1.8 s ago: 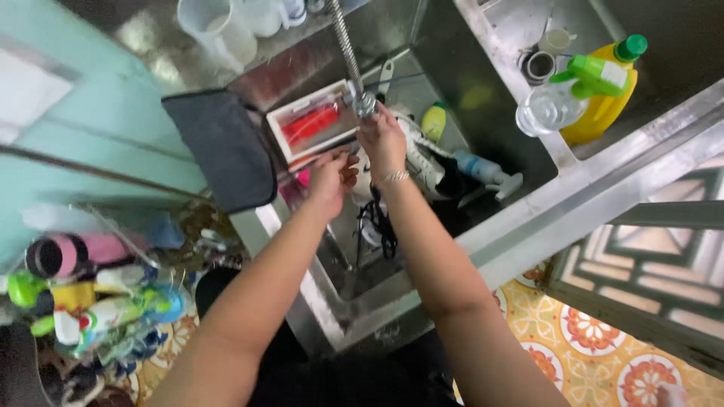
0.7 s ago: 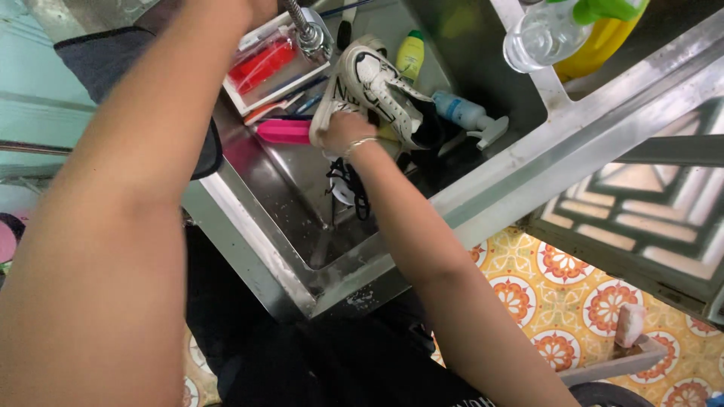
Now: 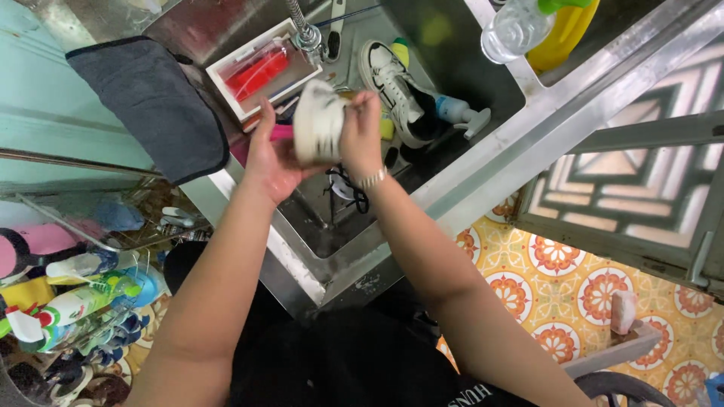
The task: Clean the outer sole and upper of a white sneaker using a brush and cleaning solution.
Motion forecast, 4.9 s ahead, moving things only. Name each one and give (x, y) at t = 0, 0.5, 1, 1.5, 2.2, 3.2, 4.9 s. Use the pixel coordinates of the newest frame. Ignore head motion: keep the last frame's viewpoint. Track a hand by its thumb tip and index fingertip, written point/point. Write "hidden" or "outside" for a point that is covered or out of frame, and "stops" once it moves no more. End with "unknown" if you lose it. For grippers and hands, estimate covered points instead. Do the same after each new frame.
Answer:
white sneaker with beige sole: (320, 124) (274, 132) (305, 108) (317, 155) (376, 262) (366, 299) hidden
yellow Sunlight cleaner bottle with green flip cap: (398, 54) (398, 54) (398, 54) (375, 140) (487, 335) outside outside
left hand: (269, 107)/(316, 124) (313, 201)/(250, 162) (320, 188)/(254, 147) (321, 230)/(295, 189) (359, 323)/(370, 283) (372, 254)/(381, 246) unknown
right hand: (348, 110)/(351, 104) (362, 110)/(374, 108) (363, 100)/(389, 91) (396, 106)/(377, 101) (461, 262)/(477, 228) (395, 313)/(402, 266) (577, 132)/(622, 126)

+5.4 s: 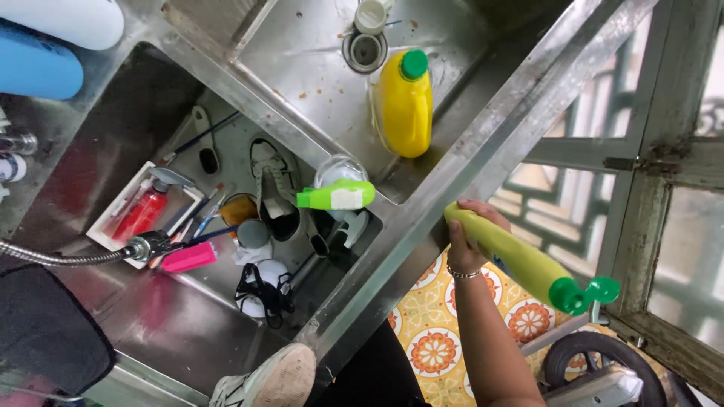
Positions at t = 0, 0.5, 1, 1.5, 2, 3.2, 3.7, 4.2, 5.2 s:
white sneaker with beige sole: hidden (271, 399) (243, 399) outside outside outside outside outside outside
yellow Sunlight cleaner bottle with green flip cap: (515, 257) (544, 230) (403, 330) (285, 381) (334, 398) outside outside (393, 406) (166, 267)
pink scrub brush: (188, 257) (188, 257) (188, 257) (188, 257) (188, 257) (188, 257) (188, 257) (188, 257) (156, 266)
right hand: (454, 218)/(483, 212) (469, 202)/(498, 193) (356, 324)/(379, 289) (299, 382)/(303, 366) (351, 399)/(344, 372) outside outside (351, 375)/(384, 362) (160, 295)/(165, 276)

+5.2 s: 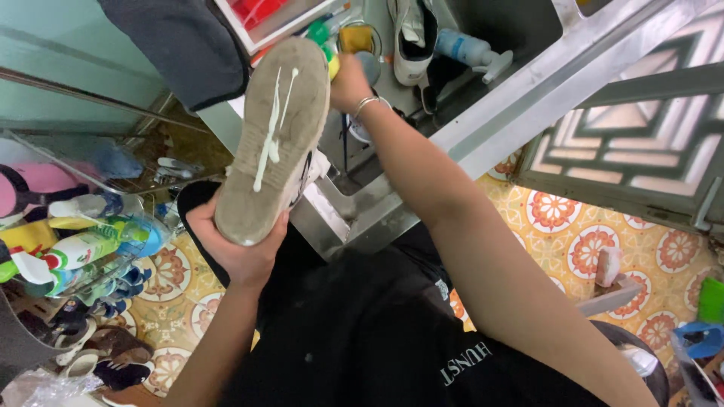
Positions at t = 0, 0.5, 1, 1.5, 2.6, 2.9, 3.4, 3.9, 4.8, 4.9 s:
white sneaker with beige sole: (274, 141) (275, 149) (273, 139) (278, 131) (282, 140) (286, 144) (286, 146) (377, 186) stops
yellow Sunlight cleaner bottle with green flip cap: (327, 57) (293, 70) stops
pink scrub brush: (280, 75) (274, 70) (341, 38) (396, 92) (359, 124) (364, 129) (383, 113) (481, 164) (455, 146) (438, 152)
left hand: (284, 213)/(223, 197) (283, 222)/(224, 205) (280, 210)/(223, 193) (284, 205)/(227, 186) (287, 207)/(230, 192) (291, 210)/(240, 193) (289, 216)/(239, 180) (353, 238)/(332, 188) (359, 242)/(343, 200) (359, 244)/(345, 201)
right hand: (308, 82)/(317, 69) (304, 95)/(298, 80) (351, 79)/(344, 39) (394, 124)/(400, 90) (370, 129)/(378, 112) (370, 127)/(366, 114) (382, 125)/(393, 98) (463, 153)/(484, 121) (419, 155)/(433, 138) (409, 161)/(424, 144)

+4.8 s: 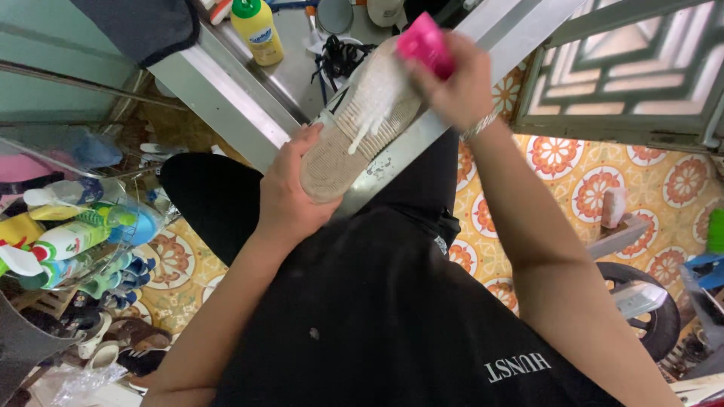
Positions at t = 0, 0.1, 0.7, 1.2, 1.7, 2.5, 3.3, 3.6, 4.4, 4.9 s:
white sneaker with beige sole: (360, 122) (358, 123) (363, 125) (361, 122) (359, 130) (364, 114) (366, 112) (362, 110) (359, 112) (360, 102)
pink scrub brush: (425, 47) (407, 58) (421, 37) (416, 49) (395, 92) (413, 104) (422, 102) (398, 99) (376, 109) (331, 170)
left hand: (343, 187)/(317, 139) (344, 189)/(319, 139) (343, 186)/(318, 137) (343, 188)/(319, 138) (345, 190)/(320, 137) (355, 174)/(318, 139) (356, 172)/(318, 137) (352, 177)/(317, 135) (352, 182)/(319, 120) (350, 180)/(315, 122)
right hand: (394, 80)/(408, 60) (384, 90)/(399, 68) (391, 74)/(405, 56) (402, 76)/(415, 57) (397, 89)/(409, 66) (397, 127)/(411, 106) (387, 134)/(400, 118) (371, 137)/(387, 115) (352, 149)/(357, 125) (336, 171)/(344, 145)

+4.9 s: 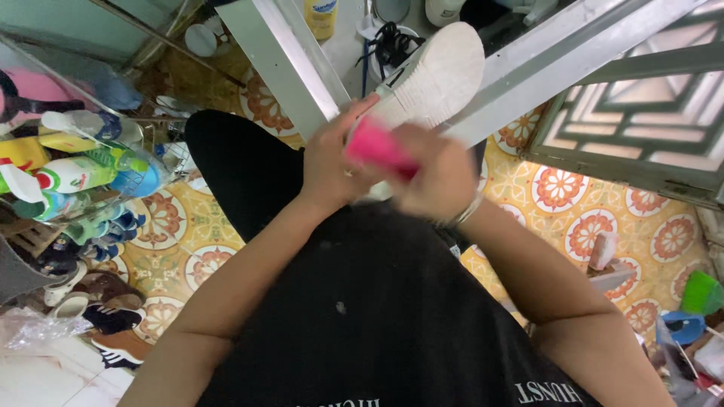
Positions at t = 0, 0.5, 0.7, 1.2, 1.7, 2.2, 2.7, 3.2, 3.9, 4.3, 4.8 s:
white sneaker with beige sole: (421, 90) (428, 90) (419, 92) (414, 98) (420, 95) (420, 96) (421, 92) (414, 95) (425, 87) (429, 102) (423, 105)
pink scrub brush: (380, 149) (376, 155) (414, 103) (430, 123) (399, 169) (418, 150) (447, 111) (423, 106) (389, 141) (426, 132) (497, 54)
left hand: (390, 166)/(373, 100) (390, 163)/(376, 99) (388, 165)/(370, 104) (388, 169)/(374, 99) (392, 166)/(377, 96) (395, 165)/(377, 93) (392, 164)/(378, 91) (393, 167)/(377, 93) (393, 164)/(378, 94) (387, 179)/(385, 104) (384, 180)/(385, 109)
right hand: (385, 152)/(399, 128) (382, 155)/(397, 131) (391, 147)/(402, 119) (407, 155)/(414, 132) (407, 164)/(418, 141) (415, 150)/(431, 147) (412, 145)/(425, 127) (402, 142)/(409, 121) (386, 155)/(395, 128) (434, 124)/(456, 107) (462, 82)/(479, 70)

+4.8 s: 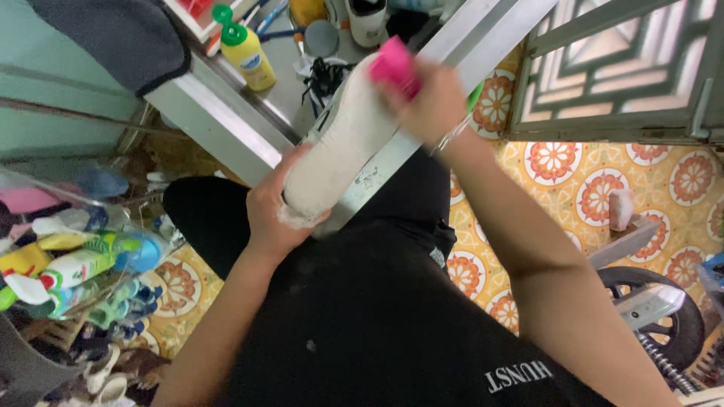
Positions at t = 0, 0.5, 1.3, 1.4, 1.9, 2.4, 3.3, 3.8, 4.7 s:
white sneaker with beige sole: (342, 133) (344, 113) (298, 131) (306, 123) (315, 116) (313, 118) (312, 126) (313, 119) (307, 129)
pink scrub brush: (396, 69) (410, 81) (382, 55) (397, 81) (362, 61) (365, 68) (343, 98) (352, 61) (312, 107)
left hand: (330, 209)/(305, 148) (340, 191)/(293, 144) (246, 55)/(310, 62) (256, 40)/(315, 53) (263, 23)/(300, 39) (265, 27)/(302, 40) (283, 43)/(300, 45) (261, 39)/(299, 47) (285, 49)/(290, 37)
right hand: (373, 102)/(388, 86) (412, 56)/(400, 46) (339, 105)/(375, 27) (359, 103)/(400, 45) (332, 97)/(350, 73) (332, 104)/(350, 84) (328, 121)/(339, 97) (322, 99)/(338, 71) (308, 108)/(329, 77)

